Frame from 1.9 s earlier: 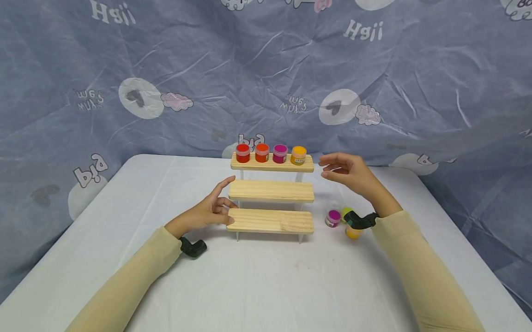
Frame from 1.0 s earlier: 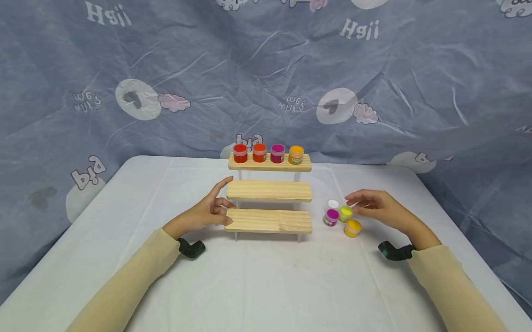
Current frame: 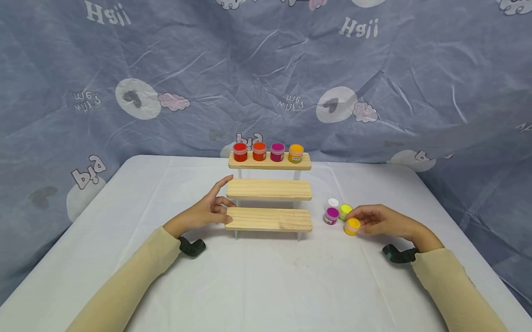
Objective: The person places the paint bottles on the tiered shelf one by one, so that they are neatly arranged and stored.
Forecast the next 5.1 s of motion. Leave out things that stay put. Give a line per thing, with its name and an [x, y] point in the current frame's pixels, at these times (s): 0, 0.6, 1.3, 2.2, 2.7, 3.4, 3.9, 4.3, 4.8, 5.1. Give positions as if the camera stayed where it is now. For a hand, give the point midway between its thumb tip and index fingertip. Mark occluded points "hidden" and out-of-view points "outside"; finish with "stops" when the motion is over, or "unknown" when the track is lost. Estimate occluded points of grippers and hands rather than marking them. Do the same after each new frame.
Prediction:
golden yellow paint jar: [352, 227] [358, 226] [348, 217] [300, 203] [276, 193] [253, 185] [241, 183] stops
right hand: [359, 226] [364, 226] [352, 217] [305, 202] [282, 192] [259, 182] [247, 180] [244, 179] [255, 180] [266, 181]

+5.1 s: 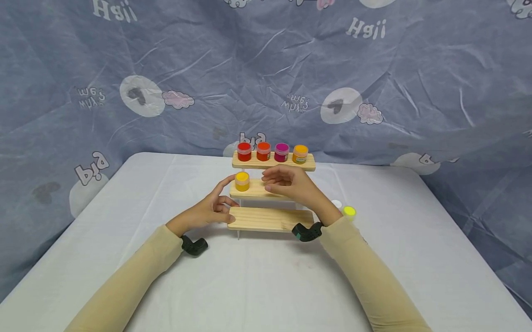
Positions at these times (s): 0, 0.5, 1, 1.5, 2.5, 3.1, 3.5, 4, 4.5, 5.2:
right hand: [270, 181] [289, 185] [304, 189] [312, 191] [349, 188] [358, 192] [358, 199] [356, 209] [354, 214] [357, 204]

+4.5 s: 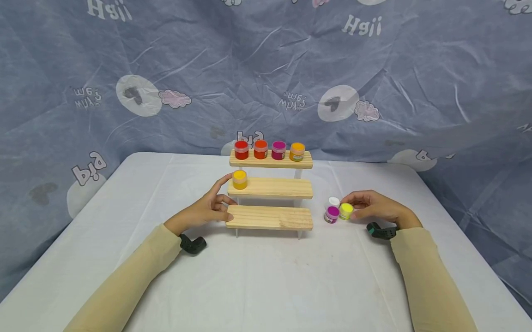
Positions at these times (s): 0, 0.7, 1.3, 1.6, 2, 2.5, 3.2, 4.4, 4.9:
neon yellow paint jar: [346, 211] [349, 200] [339, 192] [333, 192] [321, 191] [307, 188] [280, 185] [260, 180] [259, 180]
right hand: [352, 211] [354, 201] [344, 193] [337, 192] [326, 191] [312, 189] [286, 183] [265, 178] [266, 177]

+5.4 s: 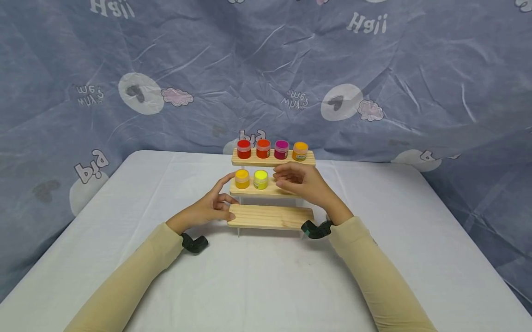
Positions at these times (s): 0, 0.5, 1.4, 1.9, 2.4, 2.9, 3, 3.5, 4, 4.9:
white paint jar: hidden hidden [336, 203] [336, 203] [336, 203] [336, 202] [336, 202] [337, 200] [338, 192] [326, 186]
right hand: [281, 177] [301, 179] [337, 183] [346, 188] [344, 201] [341, 204] [341, 203] [342, 200] [343, 192] [331, 186]

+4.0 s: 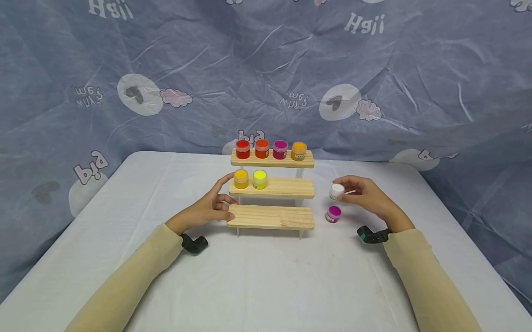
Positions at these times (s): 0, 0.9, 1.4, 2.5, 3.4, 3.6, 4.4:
white paint jar: [337, 192] [325, 186] [309, 185] [283, 181] stops
right hand: [341, 191] [330, 185] [315, 184] [290, 181] [289, 179] [293, 180] [320, 182]

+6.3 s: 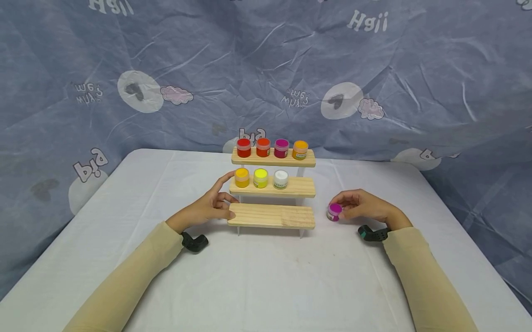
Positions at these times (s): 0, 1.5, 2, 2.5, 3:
purple paint jar: [334, 212] [324, 198] [314, 187] [307, 182] [302, 180]
right hand: [342, 212] [330, 198] [320, 185] [314, 181] [311, 179]

